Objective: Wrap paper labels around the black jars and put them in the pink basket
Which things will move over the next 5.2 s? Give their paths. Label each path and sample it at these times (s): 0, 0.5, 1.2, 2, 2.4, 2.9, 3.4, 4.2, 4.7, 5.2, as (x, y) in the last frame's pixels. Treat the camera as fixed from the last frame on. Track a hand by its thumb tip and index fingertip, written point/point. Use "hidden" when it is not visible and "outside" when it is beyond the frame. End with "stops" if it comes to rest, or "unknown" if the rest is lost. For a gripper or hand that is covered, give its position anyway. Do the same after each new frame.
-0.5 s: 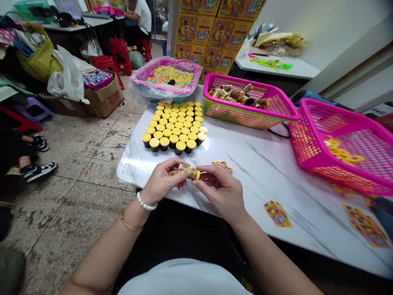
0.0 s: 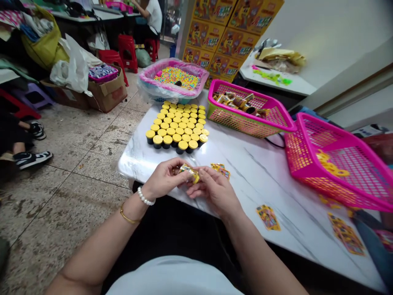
yellow printed paper label: (220, 170) (220, 170) (220, 170) (220, 170) (218, 171) (192, 187) (186, 187) (169, 181) (164, 178) (165, 176)
black jar with yellow lid: (192, 147) (192, 147) (192, 147) (192, 147) (192, 147) (192, 147) (192, 147) (192, 147) (192, 147) (192, 163)
left hand: (197, 173)/(192, 170) (191, 167)/(186, 173) (190, 162)/(191, 165) (198, 172)/(192, 170) (197, 170)/(190, 170) (196, 185)/(191, 192) (178, 188)/(180, 199) (171, 184)/(172, 185) (165, 179)/(163, 180) (164, 171)/(161, 178)
right hand: (198, 171)/(192, 173) (192, 180)/(192, 170) (191, 175)/(190, 164) (222, 174)/(223, 178) (225, 172)/(224, 175) (195, 187)/(197, 180) (191, 176)/(191, 194) (174, 185)/(177, 199) (190, 156)/(194, 149) (193, 164)/(199, 156)

